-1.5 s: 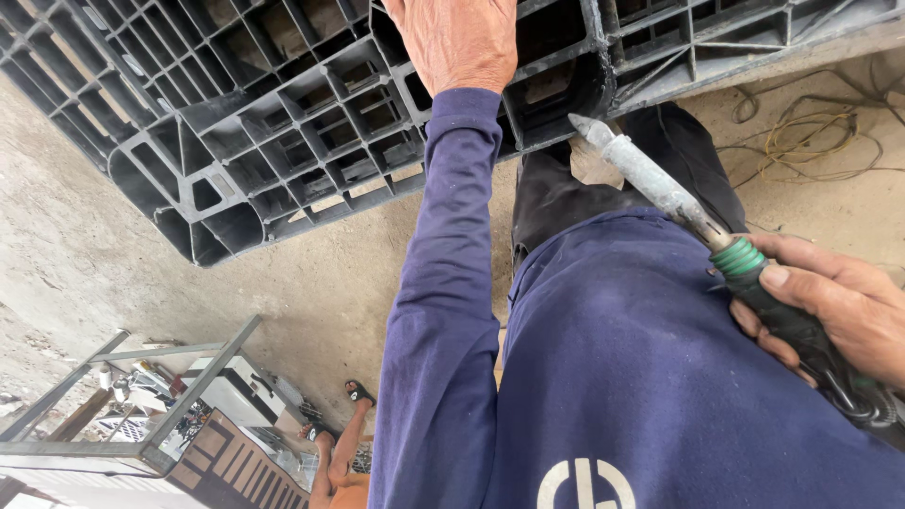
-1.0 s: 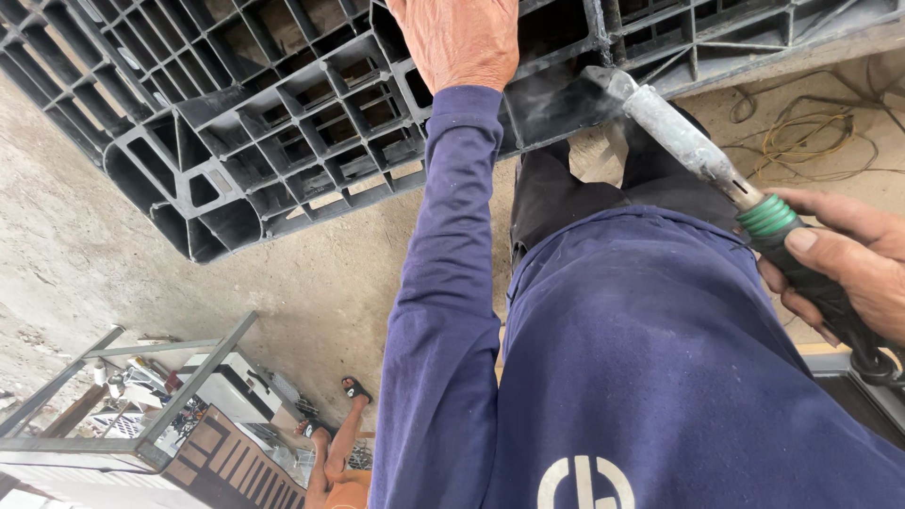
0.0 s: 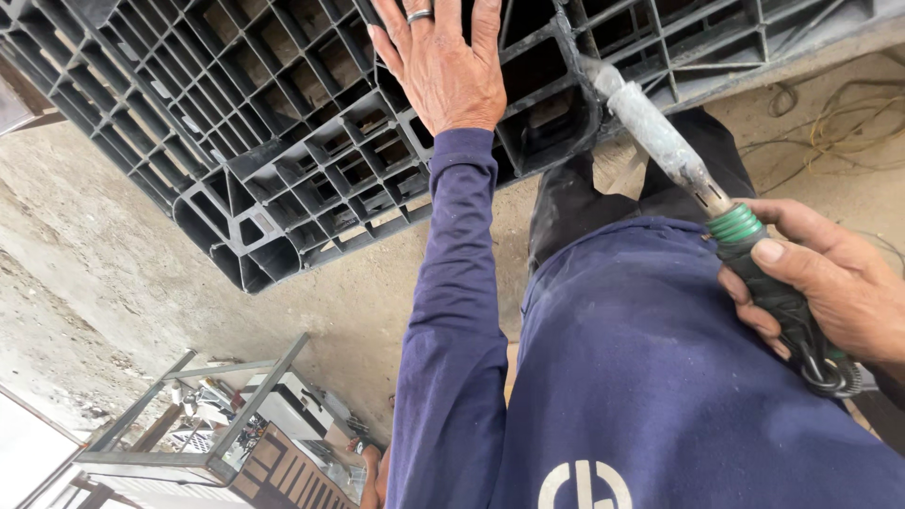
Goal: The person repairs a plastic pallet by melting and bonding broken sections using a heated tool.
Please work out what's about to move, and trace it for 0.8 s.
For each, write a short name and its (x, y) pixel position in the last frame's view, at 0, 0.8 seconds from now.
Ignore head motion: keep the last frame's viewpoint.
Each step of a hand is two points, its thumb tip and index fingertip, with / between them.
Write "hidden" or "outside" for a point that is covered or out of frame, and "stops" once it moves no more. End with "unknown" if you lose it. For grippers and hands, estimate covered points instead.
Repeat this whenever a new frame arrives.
soldering iron with green handle: (721, 209) (667, 118)
right hand: (759, 246)/(720, 214) (707, 163)/(674, 139)

